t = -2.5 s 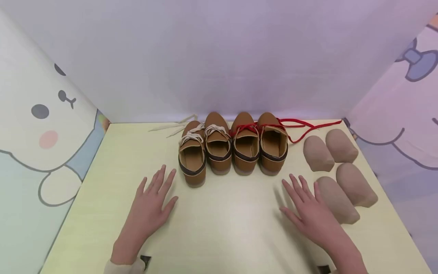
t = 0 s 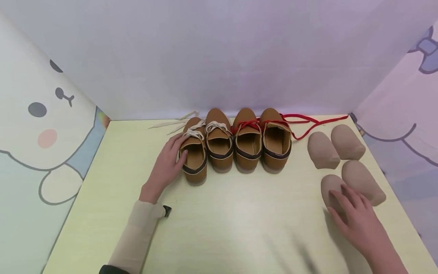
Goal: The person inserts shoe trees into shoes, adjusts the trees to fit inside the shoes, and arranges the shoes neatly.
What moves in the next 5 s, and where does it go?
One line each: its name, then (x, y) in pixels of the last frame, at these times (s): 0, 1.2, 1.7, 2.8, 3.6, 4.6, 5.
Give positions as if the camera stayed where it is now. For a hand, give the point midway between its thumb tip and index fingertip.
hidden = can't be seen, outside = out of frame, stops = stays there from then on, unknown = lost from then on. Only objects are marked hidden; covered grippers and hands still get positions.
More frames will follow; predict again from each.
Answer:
beige molded shoe tree: (338, 196) (334, 198) (325, 198) (301, 196) (287, 192) (265, 191) (250, 191)
right hand: (335, 202) (335, 204) (327, 205) (306, 202) (292, 197) (271, 194) (254, 192)

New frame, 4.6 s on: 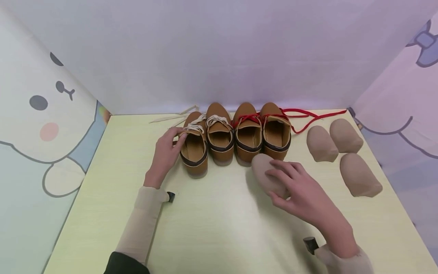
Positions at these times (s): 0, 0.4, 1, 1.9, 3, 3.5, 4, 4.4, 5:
beige molded shoe tree: (269, 175) (255, 175) (235, 167) (207, 155) (190, 152) (185, 153) (188, 153) (191, 152) (194, 152)
right hand: (271, 185) (255, 184) (235, 177) (204, 164) (190, 161) (187, 157) (184, 148) (184, 145) (190, 147)

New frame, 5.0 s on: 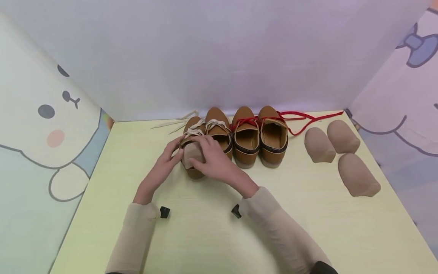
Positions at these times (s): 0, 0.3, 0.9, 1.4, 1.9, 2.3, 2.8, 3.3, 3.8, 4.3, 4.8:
left hand: (182, 143) (186, 148) (187, 148) (187, 149) (187, 151) (187, 153) (185, 149) (185, 146) stops
right hand: (189, 150) (192, 151) (192, 148) (191, 147) (191, 148) (192, 150) (193, 151) (196, 144) (196, 140) (197, 139) (200, 137)

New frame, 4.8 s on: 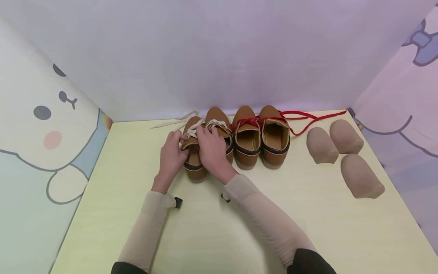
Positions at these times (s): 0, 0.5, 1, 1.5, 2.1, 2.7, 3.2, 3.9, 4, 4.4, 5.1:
left hand: (185, 145) (185, 146) (184, 146) (184, 146) (184, 146) (184, 145) (189, 141) (210, 138) (212, 137) stops
right hand: (200, 138) (201, 138) (200, 140) (223, 139) (264, 130) (301, 128) (321, 134) (322, 144) (322, 146) (323, 149) (326, 146)

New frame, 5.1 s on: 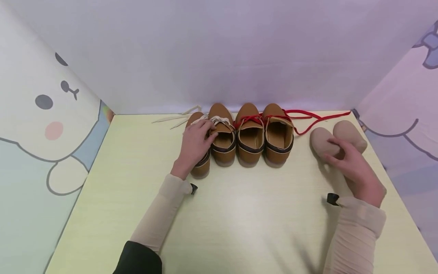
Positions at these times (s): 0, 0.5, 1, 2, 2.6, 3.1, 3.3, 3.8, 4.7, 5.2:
beige molded shoe tree: (324, 144) (329, 140) (323, 133) (302, 138) (266, 142) (244, 146) (237, 146) (230, 143) (225, 143) (226, 142)
right hand: (330, 147) (337, 142) (333, 137) (297, 143) (267, 147) (245, 150) (237, 148) (226, 144) (219, 138) (224, 139)

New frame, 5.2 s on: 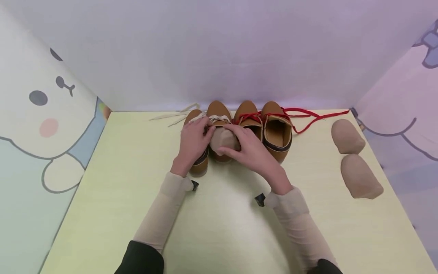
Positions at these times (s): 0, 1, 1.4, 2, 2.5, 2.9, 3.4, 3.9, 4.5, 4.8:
beige molded shoe tree: (224, 142) (222, 141) (222, 139) (221, 138) (221, 137) (220, 136) (220, 134) stops
right hand: (222, 138) (223, 135) (222, 133) (222, 133) (221, 132) (221, 131) (220, 130) stops

